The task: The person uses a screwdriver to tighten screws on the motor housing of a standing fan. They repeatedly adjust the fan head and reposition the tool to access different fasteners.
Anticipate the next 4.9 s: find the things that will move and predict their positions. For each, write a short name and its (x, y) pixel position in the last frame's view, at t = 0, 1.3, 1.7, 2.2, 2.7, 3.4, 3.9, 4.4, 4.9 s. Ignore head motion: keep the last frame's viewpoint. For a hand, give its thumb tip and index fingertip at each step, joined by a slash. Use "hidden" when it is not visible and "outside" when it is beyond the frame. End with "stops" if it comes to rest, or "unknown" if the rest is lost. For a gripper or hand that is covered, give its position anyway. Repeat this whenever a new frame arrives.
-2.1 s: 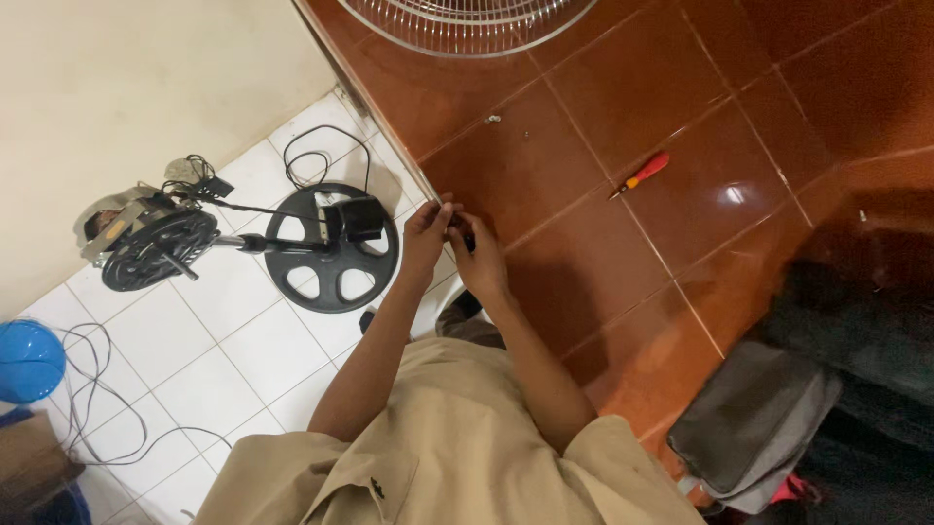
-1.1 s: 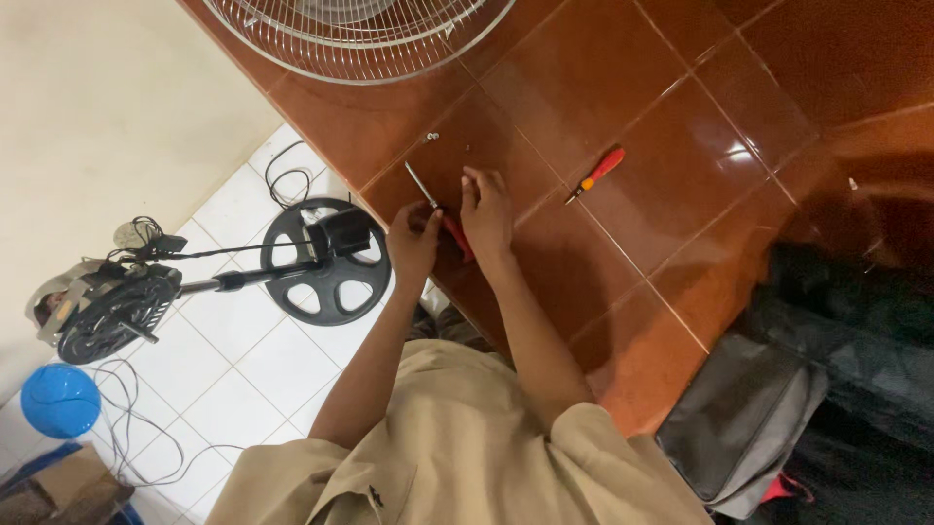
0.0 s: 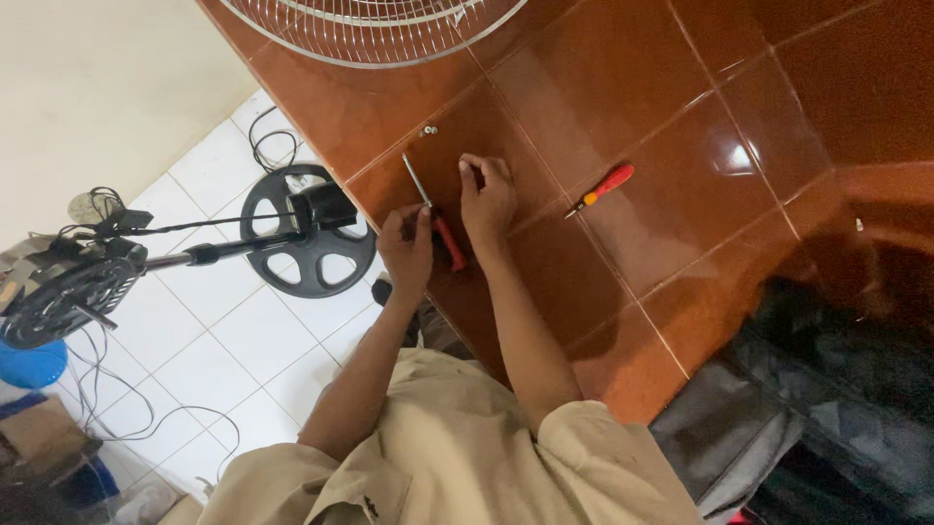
small metal screw: hidden hidden hidden hidden (420, 152) (421, 148) (350, 202) (241, 271) (236, 296)
left hand: (425, 210)/(420, 208) (254, 298)/(262, 288) (255, 305)/(261, 295) (339, 259)/(344, 251) (404, 173)/(405, 164) (409, 160)/(404, 147) (343, 220)/(340, 204) (237, 278)/(237, 272) (232, 303)/(235, 298)
right hand: (464, 164)/(466, 159) (267, 299)/(266, 283) (261, 307)/(252, 296) (345, 264)/(339, 251) (432, 163)/(426, 148) (427, 147)/(430, 139) (361, 202)/(364, 194) (246, 271)/(251, 262) (240, 294)/(245, 289)

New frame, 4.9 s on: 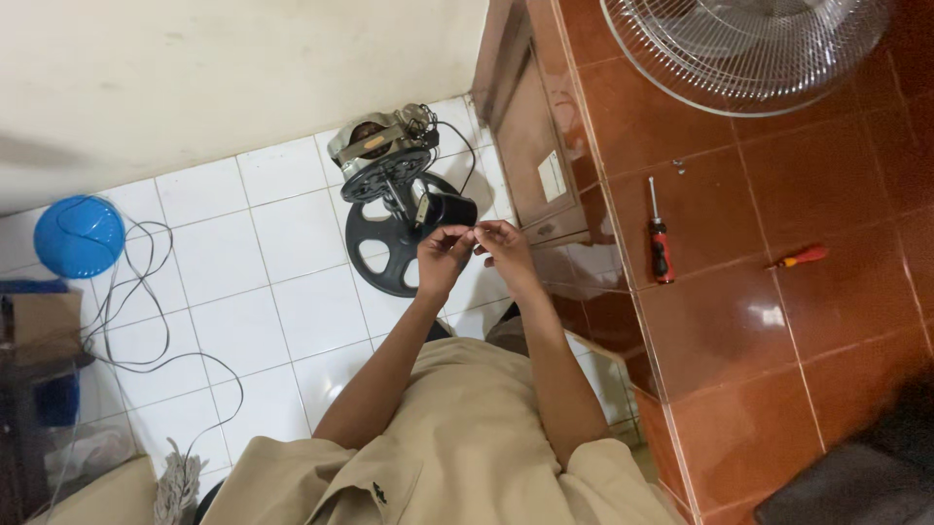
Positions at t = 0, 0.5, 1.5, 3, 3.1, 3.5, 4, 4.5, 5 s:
red and black screwdriver: (658, 232) (658, 232) (602, 263) (399, 273) (397, 272) (402, 265) (407, 260) (413, 258) (444, 255)
small metal screw: (473, 232) (538, 242) (556, 251) (350, 248) (346, 248) (353, 247) (361, 225) (373, 212) hidden
left hand: (472, 235)/(470, 233) (542, 242)/(540, 240) (554, 252)/(552, 251) (344, 253)/(348, 246) (342, 252)/(347, 246) (348, 248)/(353, 244) (356, 224)/(363, 219) (367, 217)/(376, 213) (396, 210)/(404, 211)
right hand: (478, 232)/(478, 231) (563, 234)/(569, 231) (593, 267)/(598, 250) (408, 283)/(396, 262) (408, 281)/(395, 261) (416, 274)/(399, 255) (412, 272)/(403, 247) (413, 271)/(413, 252) (444, 276)/(452, 264)

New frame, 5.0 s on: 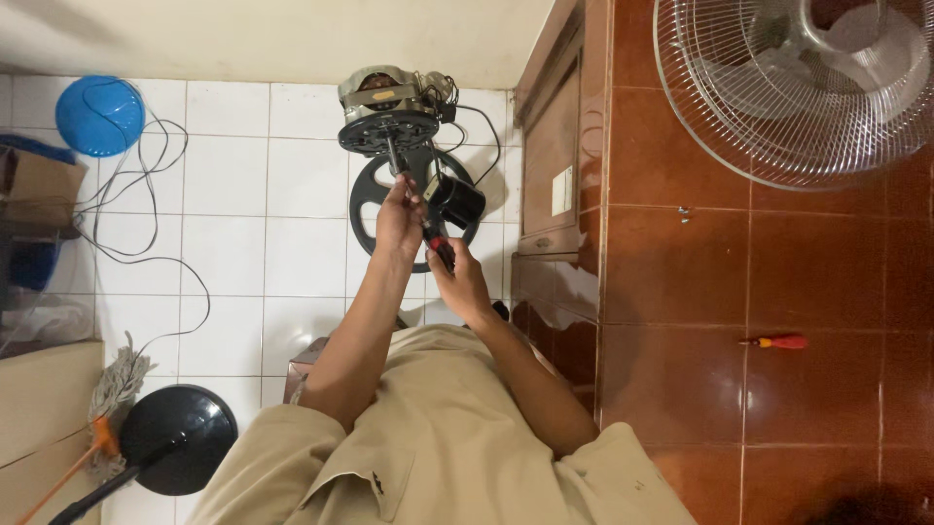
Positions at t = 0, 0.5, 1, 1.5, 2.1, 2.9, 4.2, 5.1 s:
red and black screwdriver: (433, 233) (444, 223) (437, 217) (434, 211) (441, 205) (444, 189) (425, 205) (421, 218)
left hand: (398, 177)/(406, 180) (409, 161)/(420, 166) (407, 155)/(417, 156) (406, 154)/(415, 157) (417, 147)/(426, 149) (399, 151)/(414, 145) (386, 161)/(398, 158) (392, 169)/(405, 172)
right hand: (429, 254)/(439, 245) (436, 235)/(446, 227) (433, 229)/(443, 219) (429, 229)/(440, 218) (436, 218)/(449, 213) (442, 204)/(456, 187) (427, 210)/(431, 218) (416, 221)/(424, 231)

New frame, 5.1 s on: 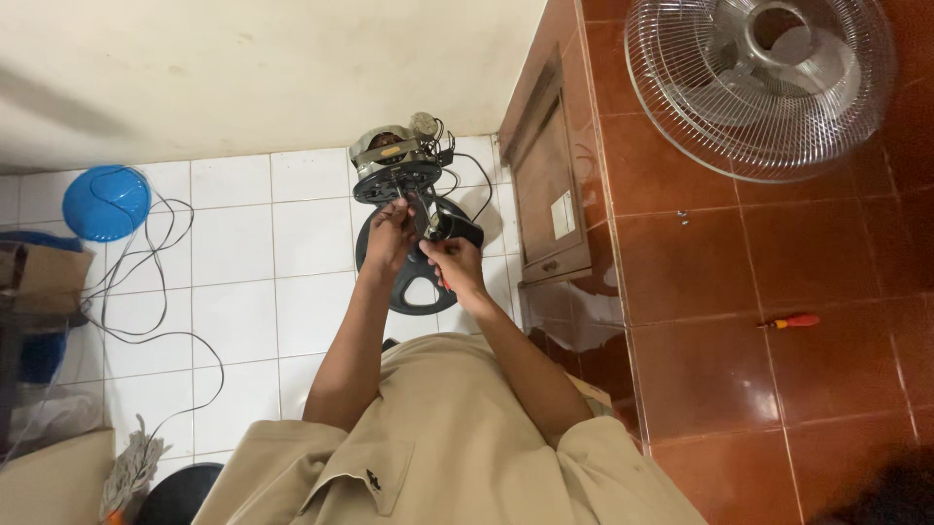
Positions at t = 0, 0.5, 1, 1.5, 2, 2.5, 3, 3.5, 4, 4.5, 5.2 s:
red and black screwdriver: (432, 239) (432, 249) (434, 245) (441, 231) (441, 233) (448, 233) (451, 234) (450, 225) (446, 212) (451, 195) (458, 191)
standing fan with exposed motor head: (394, 165) (407, 166) (408, 164) (396, 155) (392, 156) (400, 159) (404, 157) (399, 155) (384, 159) (374, 160) (377, 154)
left hand: (401, 198)/(412, 199) (413, 202)/(423, 202) (414, 201)/(424, 202) (407, 190)/(418, 188) (405, 192)/(416, 189) (415, 192)/(426, 192) (408, 188)/(424, 196) (421, 174)/(433, 173) (416, 172)/(421, 168) (406, 164)/(406, 157) (425, 175)/(436, 172)
right hand: (428, 242)/(436, 251) (433, 243)/(428, 258) (432, 240)/(432, 254) (430, 232)/(443, 231) (431, 224)/(444, 228) (446, 224)/(445, 230) (456, 216)/(438, 230) (452, 207)/(443, 222) (447, 195)/(450, 210) (450, 212)/(464, 200) (455, 203)/(467, 196)

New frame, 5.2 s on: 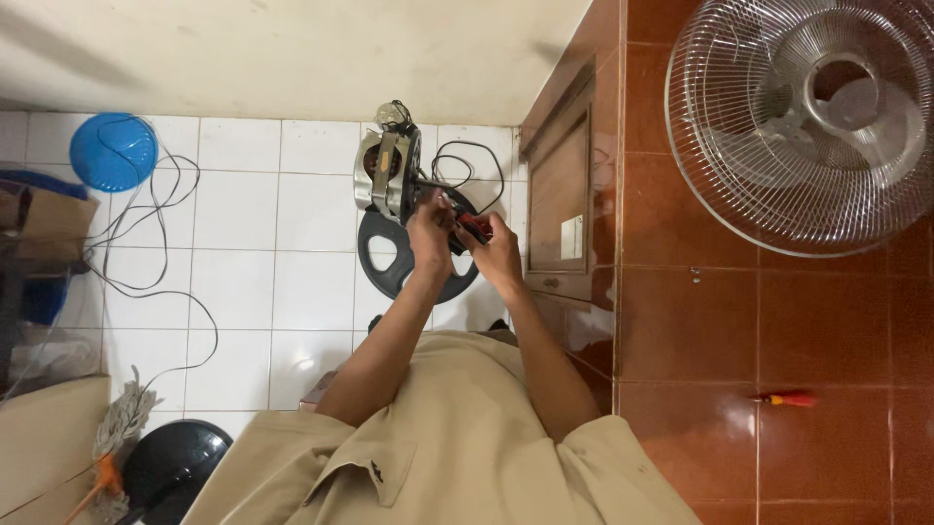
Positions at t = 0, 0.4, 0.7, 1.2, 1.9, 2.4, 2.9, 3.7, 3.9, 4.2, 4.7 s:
red and black screwdriver: (464, 220) (465, 215) (466, 215) (452, 240) (451, 244) (450, 244) (453, 246) (454, 251) stops
standing fan with exposed motor head: (387, 172) (388, 169) (387, 172) (386, 172) (393, 173) (396, 172) (401, 173) (411, 176) stops
left hand: (433, 199)/(445, 197) (430, 181)/(442, 189) (429, 184)/(440, 183) (408, 200)/(422, 213) (405, 203)/(418, 222) (409, 204)/(421, 222) (411, 208)/(423, 226) (423, 210)/(435, 227) (423, 209)/(439, 222) (429, 209)/(448, 220) (432, 209)/(451, 217)
right hand: (459, 233)/(473, 226) (460, 228)/(474, 222) (464, 230)/(478, 222) (448, 251)/(466, 243) (450, 254)/(457, 258) (446, 257)/(463, 252) (446, 258)/(467, 257) (446, 257)/(453, 262) (454, 247)/(450, 270) (466, 240)/(453, 264) (447, 255)/(456, 263)

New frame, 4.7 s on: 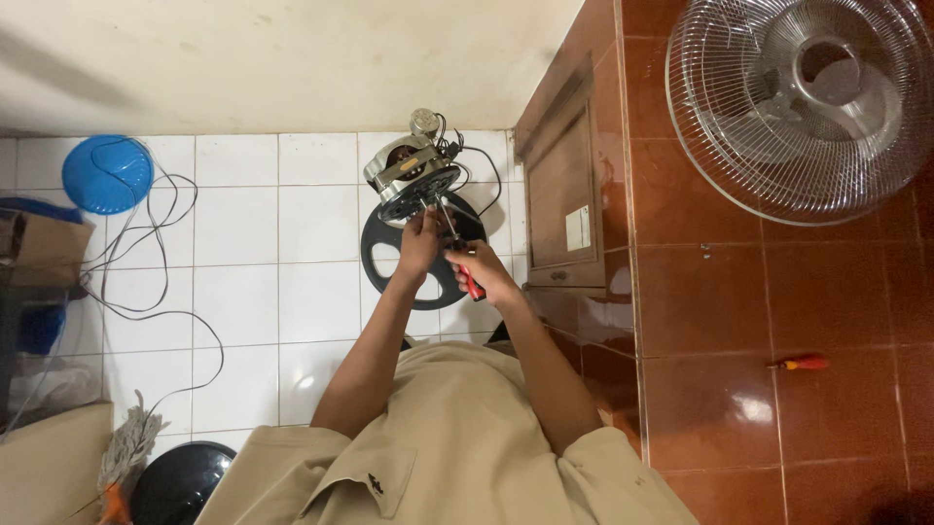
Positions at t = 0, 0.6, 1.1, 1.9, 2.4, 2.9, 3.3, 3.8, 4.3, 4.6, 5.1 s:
red and black screwdriver: (460, 246) (453, 244) (450, 246) (453, 246) (451, 254) (454, 251) (446, 244) (439, 225) (436, 219) (440, 225) (437, 241)
standing fan with exposed motor head: (410, 176) (399, 174) (399, 173) (404, 171) (406, 173) (409, 175) (395, 174) (372, 169) (362, 168) (367, 169) (375, 171)
left hand: (430, 205)/(449, 212) (416, 206)/(433, 216) (415, 206)/(432, 214) (414, 207)/(435, 215) (415, 209)/(436, 214) (417, 211)/(436, 220) (411, 215)/(435, 214) (390, 198)/(410, 197) (395, 196)/(410, 198) (395, 199)/(411, 202) (402, 201)/(419, 205)
right hand: (448, 249)/(456, 257) (443, 252)/(463, 245) (450, 239)/(449, 258) (440, 254)/(460, 246) (457, 238)/(448, 256) (446, 249)/(448, 254) (437, 249)/(444, 241) (432, 233)/(436, 219) (438, 235)/(446, 222) (435, 234)/(457, 221) (438, 228)/(443, 249)

